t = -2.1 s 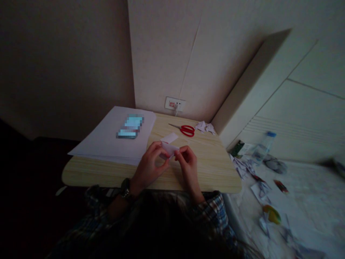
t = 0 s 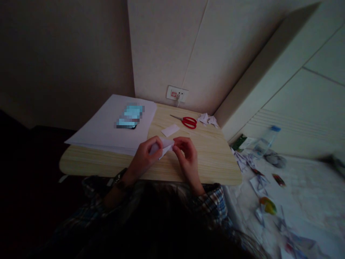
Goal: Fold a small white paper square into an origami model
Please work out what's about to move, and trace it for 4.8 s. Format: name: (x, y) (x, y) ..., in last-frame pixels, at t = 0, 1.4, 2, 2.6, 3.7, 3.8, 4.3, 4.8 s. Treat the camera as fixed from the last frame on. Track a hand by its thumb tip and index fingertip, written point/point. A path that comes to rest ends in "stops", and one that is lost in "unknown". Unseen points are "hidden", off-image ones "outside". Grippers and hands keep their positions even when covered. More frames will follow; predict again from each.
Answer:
left hand: (163, 150)/(160, 151) (160, 146)/(156, 148) (161, 147)/(156, 150) (162, 148)/(158, 150) (170, 153)/(165, 147) stops
right hand: (174, 146)/(174, 142) (176, 146)/(174, 146) (173, 146)/(172, 148) (172, 145)/(173, 149) (173, 145)/(174, 148) (174, 145)/(174, 149) (169, 147)/(172, 151) (176, 144)/(174, 152)

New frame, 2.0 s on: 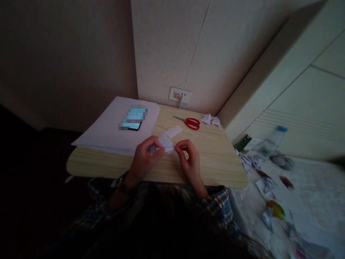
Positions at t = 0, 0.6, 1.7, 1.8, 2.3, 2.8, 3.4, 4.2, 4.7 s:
white folded origami paper: (164, 145) (166, 144) (168, 150) (168, 150) (168, 150) (168, 150) (167, 154) (165, 158) (165, 160)
left hand: (165, 149)/(160, 151) (166, 150)/(162, 151) (174, 154)/(169, 148) (173, 155)/(169, 148) (173, 154)/(168, 148) (171, 155)/(167, 147) (173, 151)/(167, 153) (172, 151)/(168, 155) (172, 152)/(169, 156)

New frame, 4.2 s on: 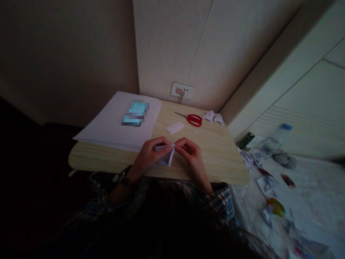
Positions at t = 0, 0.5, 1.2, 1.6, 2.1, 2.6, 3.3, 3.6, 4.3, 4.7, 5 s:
white folded origami paper: (167, 154) (167, 155) (168, 154) (169, 157) (166, 149) (166, 151) (163, 150) (164, 151) (169, 154) (171, 158) (174, 153)
left hand: (174, 147)/(170, 151) (174, 148)/(170, 152) (175, 148)/(172, 152) (177, 151)/(172, 154) (170, 144)/(168, 146) (172, 144)/(168, 147) (166, 140)/(162, 143) (166, 139)/(162, 143) (177, 151)/(171, 147) (179, 157)/(171, 148) (178, 155)/(172, 147)
right hand: (175, 147)/(177, 150) (175, 147)/(178, 151) (175, 146)/(177, 150) (175, 146)/(178, 151) (168, 150)/(170, 153) (168, 150)/(170, 156) (166, 150)/(169, 157) (167, 150)/(172, 159) (173, 145)/(175, 148) (177, 146)/(178, 152) (182, 142)/(184, 148)

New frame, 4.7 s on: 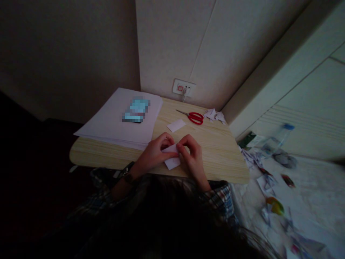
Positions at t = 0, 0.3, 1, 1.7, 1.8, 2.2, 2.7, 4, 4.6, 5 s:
white folded origami paper: (171, 155) (175, 150) (176, 149) (175, 146) (174, 142) (172, 141) (170, 139) (171, 145) (170, 149) (167, 136)
left hand: (180, 155)/(172, 145) (179, 153)/(173, 144) (178, 152)/(174, 154) (176, 149)/(170, 152) (174, 146)/(169, 149) (174, 146)/(169, 148) (171, 143)/(167, 145) (174, 149)/(172, 140) (176, 151)/(173, 144) (169, 139)/(161, 128)
right hand: (178, 144)/(179, 150) (183, 139)/(185, 146) (184, 139)/(185, 144) (177, 141)/(178, 146) (176, 142)/(178, 146) (176, 142)/(178, 147) (173, 143)/(175, 146) (175, 142)/(176, 144) (178, 141)/(179, 146) (175, 143)/(177, 149)

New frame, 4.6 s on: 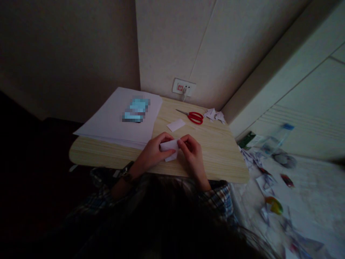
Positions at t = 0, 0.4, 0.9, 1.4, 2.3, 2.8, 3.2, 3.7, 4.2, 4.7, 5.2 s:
white folded origami paper: (170, 148) (166, 135) (168, 133) (171, 134) (173, 136) (173, 136) (174, 137) (176, 136) stops
left hand: (175, 151)/(173, 143) (168, 138)/(160, 127) (172, 142)/(166, 130) (169, 140)/(167, 131) (171, 139)/(173, 139) (170, 139)/(171, 137) (170, 139)/(173, 139) (171, 143)/(176, 138) stops
right hand: (178, 141)/(179, 146) (175, 143)/(177, 149) (175, 142)/(174, 149) (177, 143)/(181, 130) (175, 145)/(171, 143) (174, 144)/(171, 144) (175, 143)/(172, 145) (179, 140)/(177, 143) (178, 140)/(177, 143) (179, 139)/(183, 133) (182, 139)/(190, 133)

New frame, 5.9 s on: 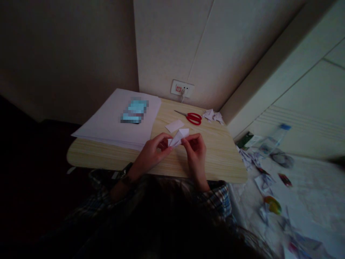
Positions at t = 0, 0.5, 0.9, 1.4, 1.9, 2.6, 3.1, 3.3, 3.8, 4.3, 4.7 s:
white folded origami paper: (178, 137) (175, 140) (174, 140) (173, 142) (170, 143) (168, 144) (165, 140) (166, 141) (164, 142) (174, 146) (172, 148)
left hand: (174, 148)/(173, 143) (176, 149)/(174, 149) (176, 149)/(172, 149) (174, 145)/(171, 150) (175, 146)/(169, 149) (174, 143)/(168, 145) (169, 142)/(166, 139) (170, 144)/(165, 140) (170, 141)/(165, 141) (174, 147)/(170, 148) (173, 147)/(169, 148)
right hand: (183, 139)/(186, 141) (178, 142)/(182, 144) (177, 141)/(181, 138) (176, 142)/(179, 146) (173, 143)/(178, 151) (170, 146)/(175, 151) (172, 144)/(173, 149) (176, 142)/(177, 146) (174, 142)/(176, 146) (176, 141)/(178, 145) (175, 143)/(178, 149)

